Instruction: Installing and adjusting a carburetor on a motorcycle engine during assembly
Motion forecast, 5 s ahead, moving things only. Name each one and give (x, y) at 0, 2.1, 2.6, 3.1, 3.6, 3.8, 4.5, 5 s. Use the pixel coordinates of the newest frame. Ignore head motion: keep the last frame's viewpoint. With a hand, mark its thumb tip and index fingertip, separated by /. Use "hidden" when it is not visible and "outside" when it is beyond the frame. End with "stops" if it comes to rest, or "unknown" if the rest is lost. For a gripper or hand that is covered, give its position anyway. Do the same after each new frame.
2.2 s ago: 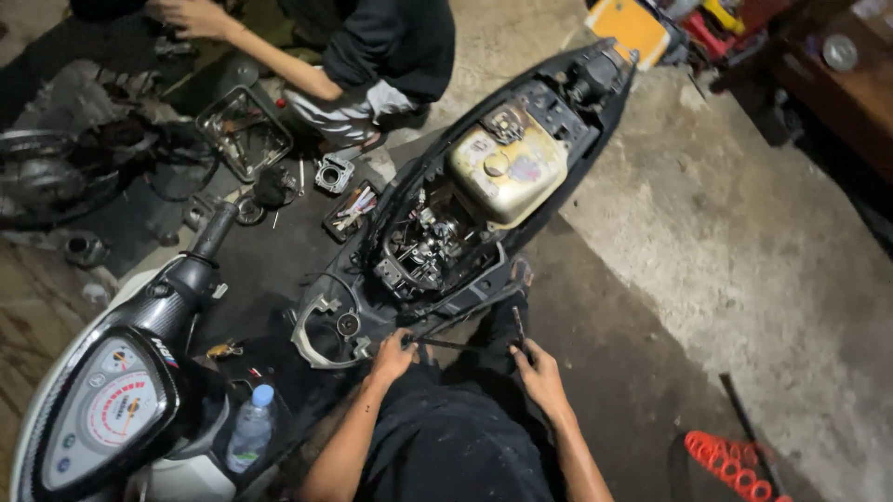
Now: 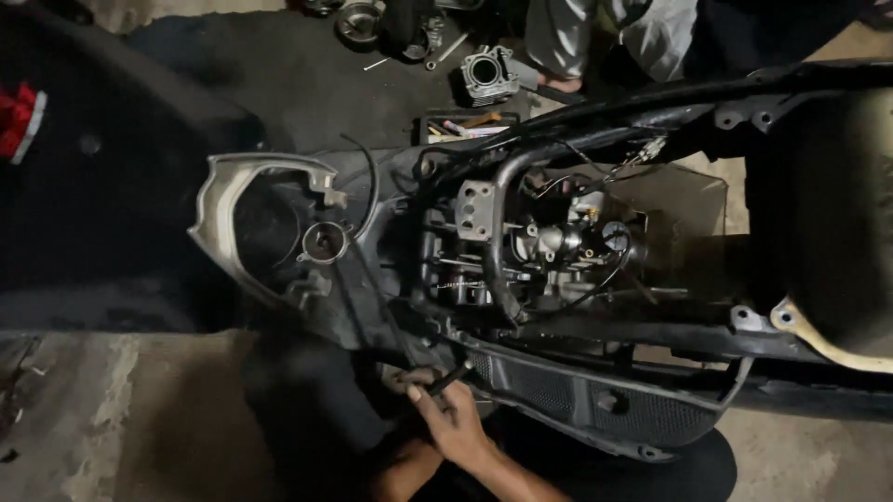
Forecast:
black T-handle socket wrench: (395, 323) (401, 231) (408, 239) stops
carburetor top cap with spring, slide and throttle cable: (615, 240) (615, 240) (615, 240) (615, 240) (615, 240) (615, 240) (615, 240) (659, 227)
right hand: (411, 392)/(400, 383) (394, 335)/(389, 307) (409, 330)/(402, 324) (422, 356)/(405, 328) (541, 455)/(509, 395) (604, 455)/(603, 411) (708, 258)/(715, 240) (650, 247)/(673, 237)

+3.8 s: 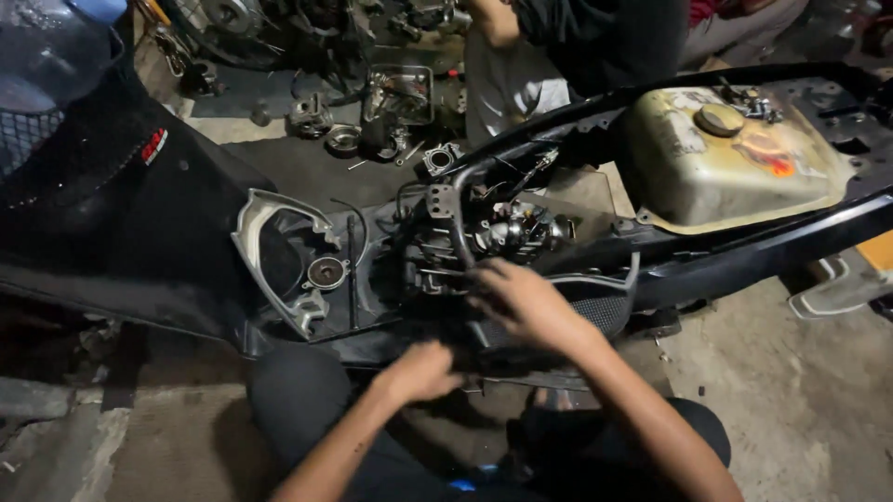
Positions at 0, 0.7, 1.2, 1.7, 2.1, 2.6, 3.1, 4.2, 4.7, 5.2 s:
left hand: (456, 385)/(436, 379) (517, 235)/(522, 213) (498, 250)/(505, 228) (501, 249)/(508, 225) (503, 250)/(511, 225) (503, 235)/(503, 229) (503, 239)/(507, 232) (502, 239)/(504, 232) (505, 238)/(508, 237) (508, 235)/(518, 225)
right hand: (479, 308)/(472, 280) (549, 202)/(555, 194) (530, 223)/(549, 218) (537, 223)/(552, 232) (542, 220)/(551, 225) (529, 220)/(543, 217) (531, 232)/(550, 226) (536, 223)/(541, 222) (548, 222)/(556, 225) (547, 218)/(556, 222)

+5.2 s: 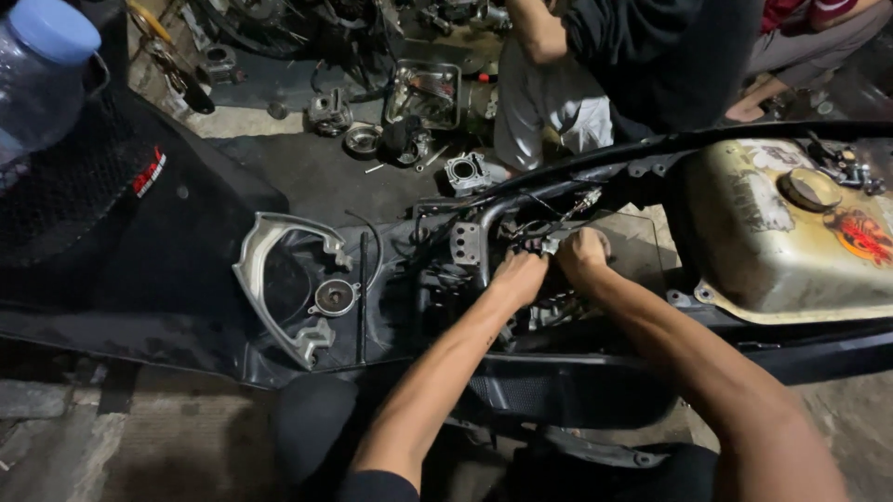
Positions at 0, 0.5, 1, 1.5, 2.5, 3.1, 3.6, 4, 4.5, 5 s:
left hand: (527, 278)/(539, 265) (524, 288)/(538, 254) (520, 285)/(536, 257) (517, 284)/(534, 255) (517, 286)/(532, 254) (515, 289)/(529, 257) stops
right hand: (573, 256)/(583, 260) (565, 284)/(579, 276) (560, 270)/(563, 266) (562, 263)/(563, 261) (561, 266)/(565, 263) (558, 261)/(569, 260) (550, 262)/(564, 263) (551, 263)/(564, 261) (561, 255)/(565, 257) (560, 264)/(567, 265)

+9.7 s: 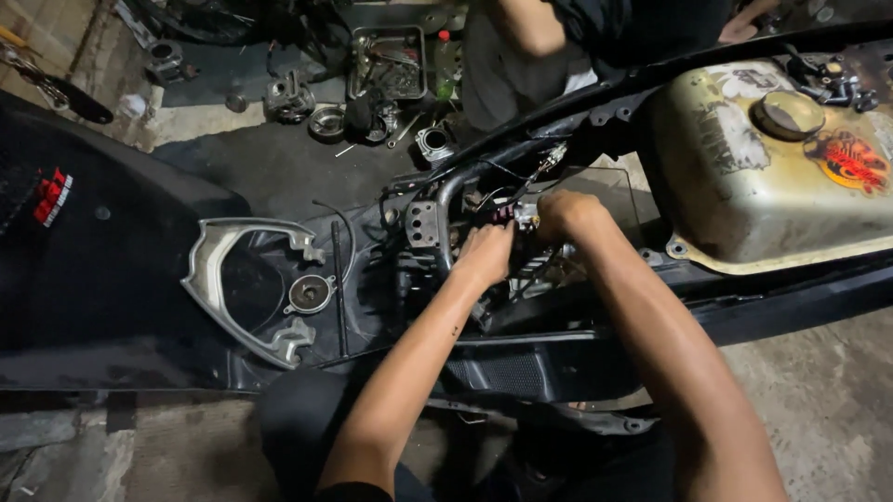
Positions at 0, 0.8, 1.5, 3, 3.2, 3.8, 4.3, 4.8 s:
carburetor top cap with spring, slide and throttle cable: (548, 222) (549, 221) (560, 218) (436, 146) (430, 148) (468, 142) (459, 135) (430, 142)
left hand: (496, 259)/(507, 222) (495, 257)/(508, 221) (497, 259)/(507, 222) (503, 259)/(510, 235) (502, 260)/(506, 239) (508, 249)/(509, 229) (474, 218)/(475, 213) (452, 240)/(440, 224)
right hand: (537, 230)/(548, 226) (542, 228)/(552, 224) (543, 226)/(569, 219) (430, 157)/(448, 136) (421, 154)/(437, 137) (462, 143)/(475, 128) (457, 142)/(468, 121) (427, 139)/(439, 120)

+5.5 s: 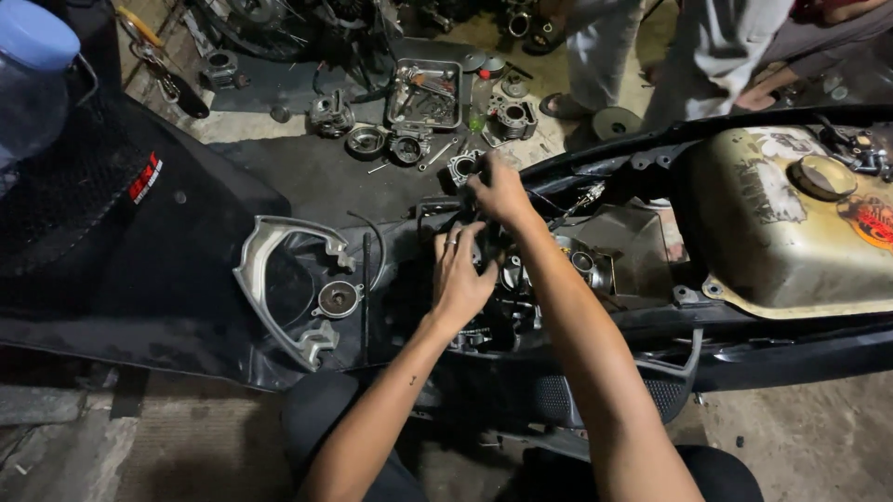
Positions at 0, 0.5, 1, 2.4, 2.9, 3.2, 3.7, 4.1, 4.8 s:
carburetor top cap with spring, slide and throttle cable: (472, 184) (457, 188) (445, 199) (453, 204) (553, 202) (579, 250) (563, 252) (561, 250) (572, 254)
left hand: (494, 265)/(485, 224) (493, 262)/(485, 229) (488, 266)/(481, 241) (496, 263)/(485, 260) (511, 258)/(500, 246) (515, 266)/(504, 245) (514, 266)/(504, 245) (521, 268)/(513, 247) (530, 283)/(532, 249)
right hand: (470, 178)/(476, 165) (458, 183)/(457, 171) (438, 203)/(442, 190) (451, 213)/(453, 193) (556, 217)/(560, 209) (577, 267)/(585, 264) (565, 266)/(569, 265) (564, 268)/(568, 260) (569, 259)/(570, 258)

